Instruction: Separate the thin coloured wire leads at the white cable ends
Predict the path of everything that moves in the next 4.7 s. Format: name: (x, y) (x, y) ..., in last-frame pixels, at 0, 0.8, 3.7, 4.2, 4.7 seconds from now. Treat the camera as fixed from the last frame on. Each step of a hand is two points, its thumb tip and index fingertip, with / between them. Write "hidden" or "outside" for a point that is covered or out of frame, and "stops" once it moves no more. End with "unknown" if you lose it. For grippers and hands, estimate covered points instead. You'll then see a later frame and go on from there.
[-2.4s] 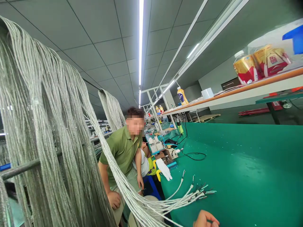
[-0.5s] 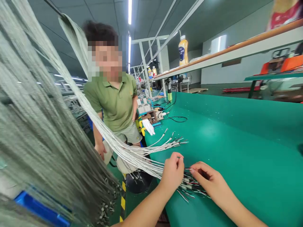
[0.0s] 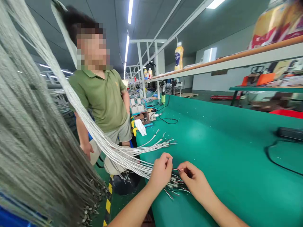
white cable with coloured wire leads: (174, 170) (173, 169) hidden hidden (168, 158)
left hand: (171, 159)/(173, 160) (172, 159)/(174, 162) (174, 168)/(176, 167) unknown

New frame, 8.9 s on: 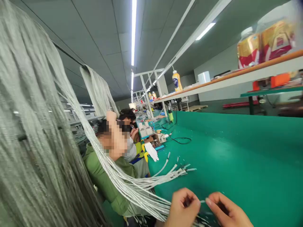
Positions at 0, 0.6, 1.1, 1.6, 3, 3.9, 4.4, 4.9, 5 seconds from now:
white cable with coloured wire leads: (202, 202) (201, 198) (197, 194) (202, 198) hidden (188, 190) (191, 190) (189, 186) (190, 186)
small bunch of white cables: (166, 177) (166, 177) (166, 177) (166, 177) (166, 177) (166, 177) (170, 170) (156, 157) (156, 159)
left hand: (200, 197)/(196, 203) (201, 195)/(198, 203) (202, 200)/(196, 195) (201, 197)/(195, 203) unknown
right hand: (204, 195)/(209, 206) (205, 193)/(210, 202) (206, 191)/(212, 201) (206, 189)/(209, 199) unknown

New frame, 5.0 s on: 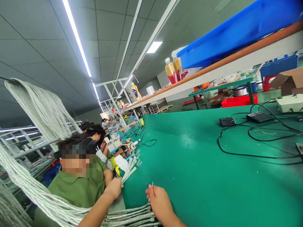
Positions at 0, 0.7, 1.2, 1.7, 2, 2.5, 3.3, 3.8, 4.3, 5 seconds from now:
white cable with coloured wire leads: (150, 189) (150, 189) (154, 187) (149, 191) (150, 192) (150, 192) (153, 188) (152, 187) (151, 182) (153, 188)
small bunch of white cables: (127, 173) (134, 177) (132, 182) stops
left hand: (121, 186)/(121, 183) (125, 188)/(125, 187) (151, 190)/(153, 192) (148, 195)/(151, 198) (149, 198)/(151, 205) (149, 195)/(152, 203) (151, 189)/(152, 199) (151, 189)/(153, 198) (151, 188)/(154, 194) (153, 191)/(154, 202)
right hand: (151, 184)/(146, 195) (149, 184)/(146, 196) (154, 177)/(148, 184) (147, 185)/(153, 196) (147, 189)/(154, 202) (149, 184)/(155, 196) (154, 177)/(156, 188) (154, 174)/(158, 185) (157, 168)/(158, 176) (150, 182)/(153, 188)

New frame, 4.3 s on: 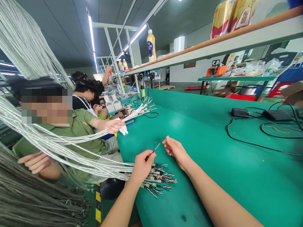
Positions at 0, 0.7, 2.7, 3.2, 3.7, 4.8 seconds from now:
white cable with coloured wire leads: (155, 149) (156, 154) hidden hidden hidden (144, 149)
left hand: (155, 154)/(156, 160) (156, 157)/(155, 166) outside/(163, 208) unknown
right hand: (167, 138)/(164, 145) (155, 149)/(156, 154) (134, 183)/(132, 178) (134, 189)/(135, 182) (137, 187)/(136, 183) (148, 170)/(143, 167)

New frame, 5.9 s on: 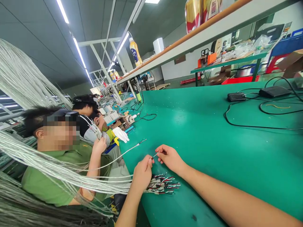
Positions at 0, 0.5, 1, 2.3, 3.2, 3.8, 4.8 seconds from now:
white cable with coloured wire leads: (154, 156) (153, 157) (155, 163) (153, 161) (151, 160) stops
right hand: (157, 153)/(156, 152) (156, 155)/(156, 155) (155, 155)/(156, 154) (155, 158)/(153, 161) (151, 159)/(150, 160) (153, 159)/(152, 162) (154, 158)/(151, 156)

